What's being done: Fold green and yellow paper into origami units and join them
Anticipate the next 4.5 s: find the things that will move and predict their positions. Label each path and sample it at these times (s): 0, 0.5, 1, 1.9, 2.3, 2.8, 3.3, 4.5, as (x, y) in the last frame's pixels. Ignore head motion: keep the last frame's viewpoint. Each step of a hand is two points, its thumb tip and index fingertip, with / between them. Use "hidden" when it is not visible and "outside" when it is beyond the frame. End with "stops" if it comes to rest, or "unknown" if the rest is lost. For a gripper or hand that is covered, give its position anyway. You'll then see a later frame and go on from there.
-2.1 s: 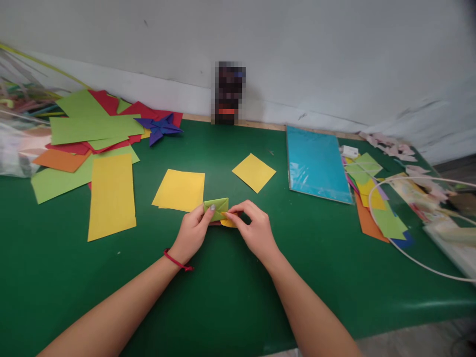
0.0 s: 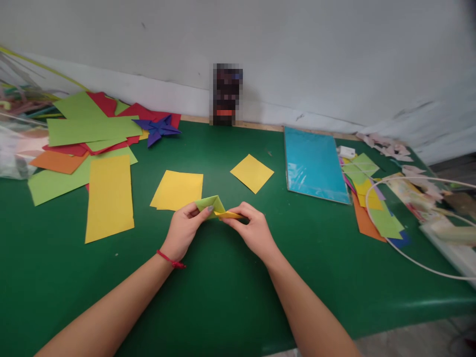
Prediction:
left hand: (214, 207)/(215, 202) (217, 212)/(212, 205) (213, 207)/(214, 203) (213, 208)/(216, 208) (215, 209)/(218, 208) (216, 211)/(216, 203) (219, 215)/(216, 208) (220, 215)/(218, 210)
right hand: (225, 219)/(224, 217) (223, 218)/(222, 217) (221, 220)/(222, 220) (223, 216)/(228, 225) (222, 216)/(231, 226) (221, 218)/(224, 225) (223, 218)/(223, 223) (221, 226)/(219, 229)

